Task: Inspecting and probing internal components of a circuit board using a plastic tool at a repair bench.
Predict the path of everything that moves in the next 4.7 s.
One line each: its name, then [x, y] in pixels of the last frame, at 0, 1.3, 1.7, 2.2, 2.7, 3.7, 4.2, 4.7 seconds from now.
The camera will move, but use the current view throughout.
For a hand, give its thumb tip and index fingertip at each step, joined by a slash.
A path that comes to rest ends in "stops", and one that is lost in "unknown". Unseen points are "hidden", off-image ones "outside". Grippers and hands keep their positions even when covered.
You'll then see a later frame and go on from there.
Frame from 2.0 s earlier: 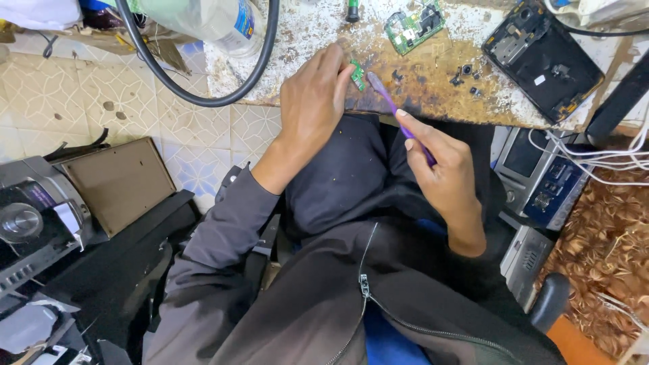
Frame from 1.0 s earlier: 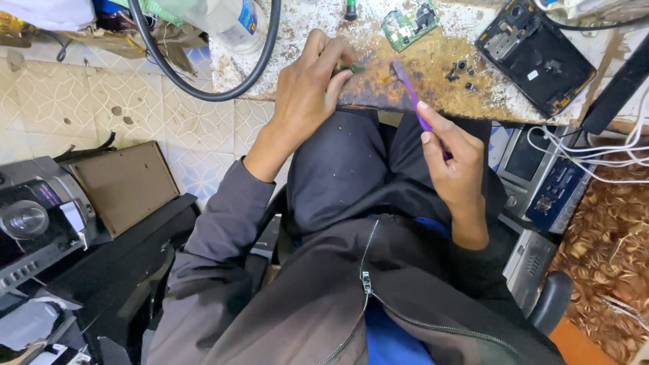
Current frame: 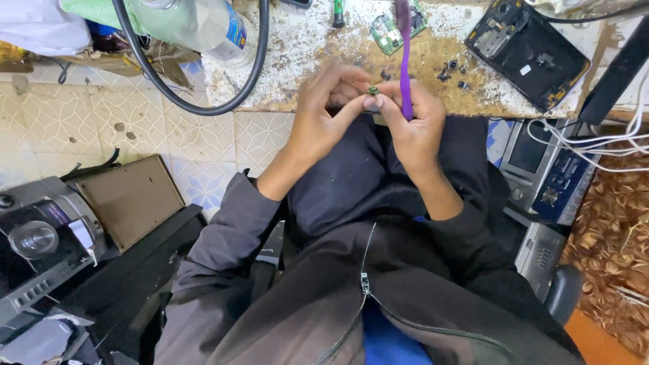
purple toothbrush: [405, 66] [371, 104] [373, 100] [380, 95] [377, 105] [375, 107] [379, 102] [378, 101]
small green circuit board: [372, 91] [342, 75] [343, 73] [348, 70] [347, 71] [350, 70] [345, 70] [345, 71]
left hand: [375, 97]/[369, 82] [335, 75]/[334, 85] [335, 74]/[334, 83] [336, 75]/[337, 81] [337, 74]/[336, 82] [332, 75]/[336, 80] [335, 74]/[333, 84] [335, 74]/[333, 84]
right hand: [376, 93]/[375, 90] [378, 127]/[371, 94] [382, 122]/[376, 90] [388, 122]/[385, 87] [386, 128]/[381, 96] [385, 125]/[377, 96] [391, 121]/[384, 93] [387, 127]/[384, 95]

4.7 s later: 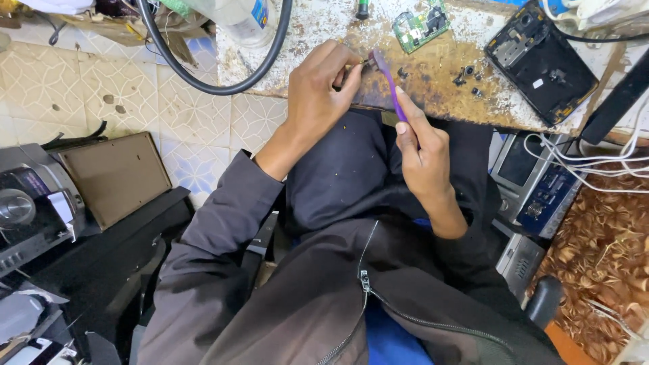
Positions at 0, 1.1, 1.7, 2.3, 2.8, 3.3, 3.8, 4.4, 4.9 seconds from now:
purple toothbrush: [396, 97] [391, 100] [392, 99] [387, 102] [394, 99] [398, 99] [391, 103] [392, 101] [408, 92]
right hand: [401, 125]/[401, 92] [397, 123]/[396, 92] [401, 120]/[398, 90] [395, 123]/[391, 92] [404, 121]/[401, 90] [405, 121]/[403, 90] [396, 125]/[395, 92] [402, 124]/[398, 93] [415, 117]/[415, 87]

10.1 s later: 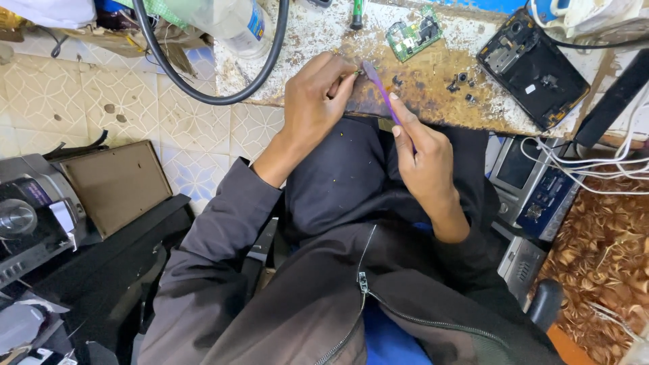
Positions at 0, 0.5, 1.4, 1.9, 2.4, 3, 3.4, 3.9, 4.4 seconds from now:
purple toothbrush: [390, 104] [394, 102] [393, 97] [397, 100] [387, 105] [396, 103] [400, 100] stops
right hand: [397, 126]/[395, 96] [402, 123]/[398, 93] [407, 123]/[405, 91] [409, 121]/[405, 87] [397, 128]/[394, 96] [406, 122]/[404, 90] stops

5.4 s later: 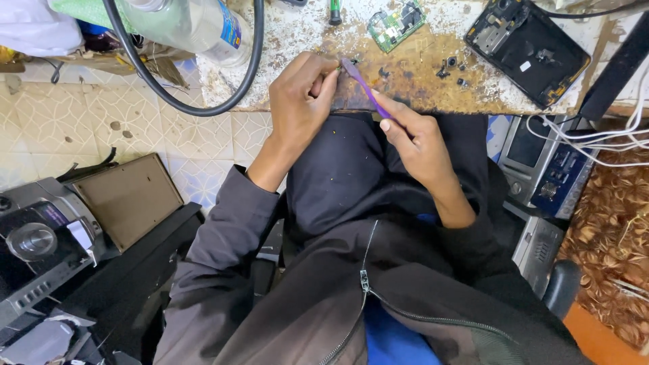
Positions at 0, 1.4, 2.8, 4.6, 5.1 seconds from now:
purple toothbrush: [373, 98] [376, 95] hidden [319, 57] [321, 49]
small green circuit board: [346, 64] [344, 64] [430, 138] [311, 32] [312, 22]
left hand: [332, 68]/[338, 70] [335, 66]/[340, 74] [428, 143]/[417, 135] [303, 38]/[293, 33] [302, 30]/[298, 30]
right hand: [383, 121]/[375, 91] [390, 117]/[384, 88] [418, 154]/[420, 145] unknown

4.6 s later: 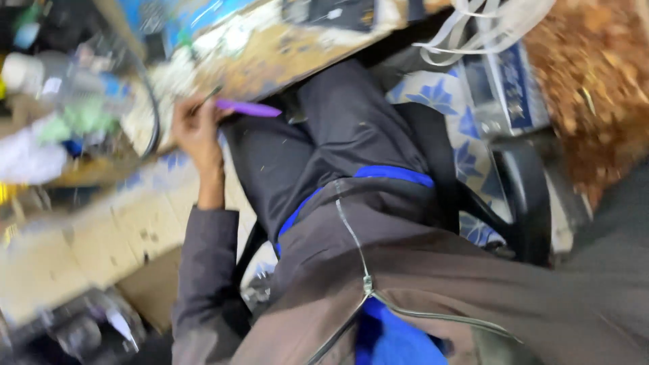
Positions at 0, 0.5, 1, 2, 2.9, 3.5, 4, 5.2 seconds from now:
purple toothbrush: [228, 105] [211, 97] [216, 98] [240, 100] [241, 105] [252, 93] [246, 104] [246, 100]
small green circuit board: [213, 93] [195, 85] [199, 85] [193, 97] [206, 94] [214, 92] [214, 95] hidden
left hand: [210, 99]/[202, 99] [191, 93]/[190, 94] [196, 91]/[194, 95] [190, 103]/[193, 103] [210, 101]/[209, 105] [213, 100]/[210, 102] [212, 100]/[211, 105] [205, 100]/[203, 107]

